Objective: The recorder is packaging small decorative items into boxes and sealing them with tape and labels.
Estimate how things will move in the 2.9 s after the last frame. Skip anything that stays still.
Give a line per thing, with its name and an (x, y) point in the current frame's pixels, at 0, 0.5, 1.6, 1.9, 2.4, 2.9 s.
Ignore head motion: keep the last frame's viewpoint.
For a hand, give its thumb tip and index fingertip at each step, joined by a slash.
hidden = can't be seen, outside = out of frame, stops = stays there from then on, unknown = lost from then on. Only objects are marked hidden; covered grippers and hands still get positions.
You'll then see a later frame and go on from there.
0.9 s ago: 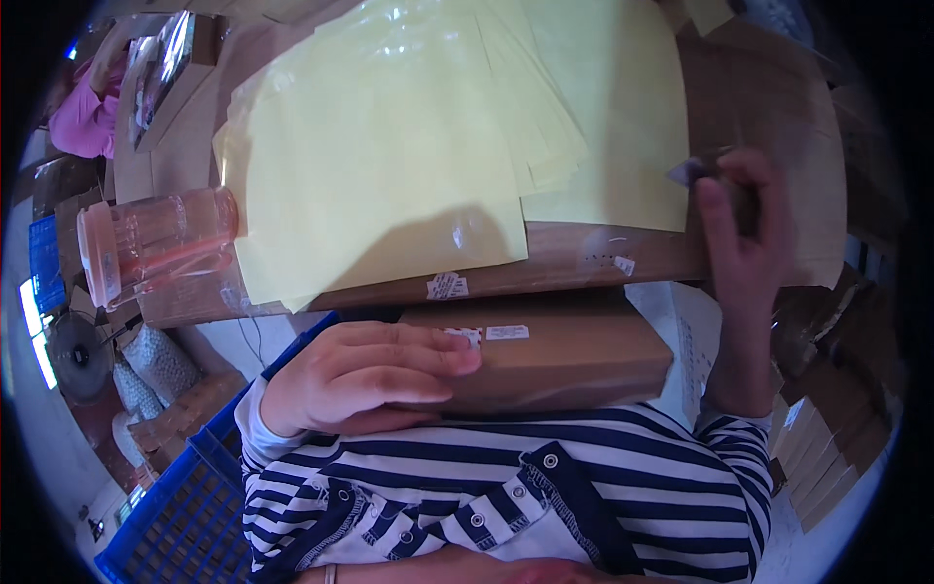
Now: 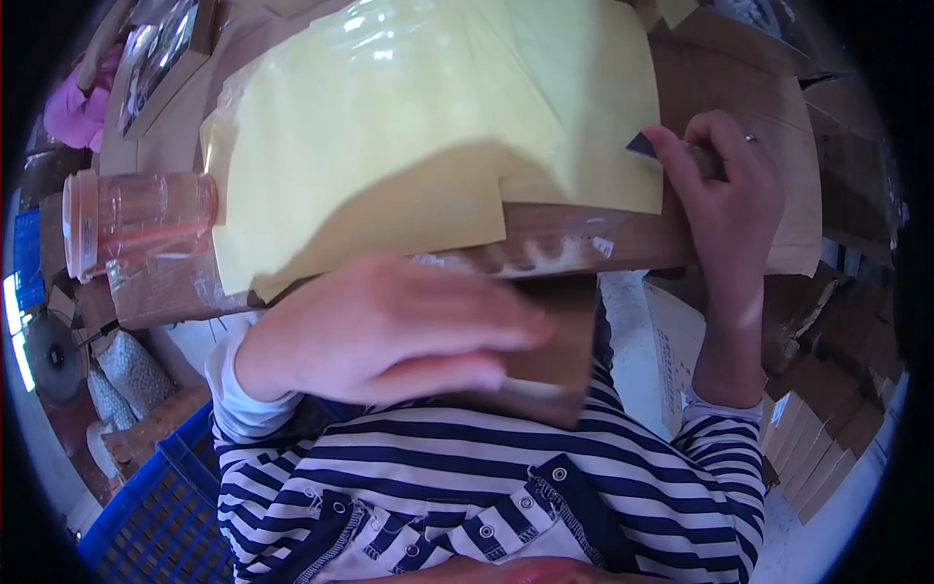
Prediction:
brown cardboard box in clear wrap: (489, 358) (474, 324) stops
small blade knife: (671, 153) (638, 120) (637, 122) (641, 133) (624, 159) (643, 137)
clear tape strip: hidden hidden hidden (650, 10) (635, 25) hidden
left hand: (495, 397)/(540, 338) (570, 123)/(588, 73) (571, 111)/(571, 97) (578, 154)/(621, 13) (564, 178)/(599, 40) (501, 148)/outside
right hand: (653, 135)/(694, 144) (625, 108)/(663, 120) (628, 106)/(665, 121) (633, 110)/(669, 128) (610, 145)/(649, 146) (629, 124)/(661, 131)

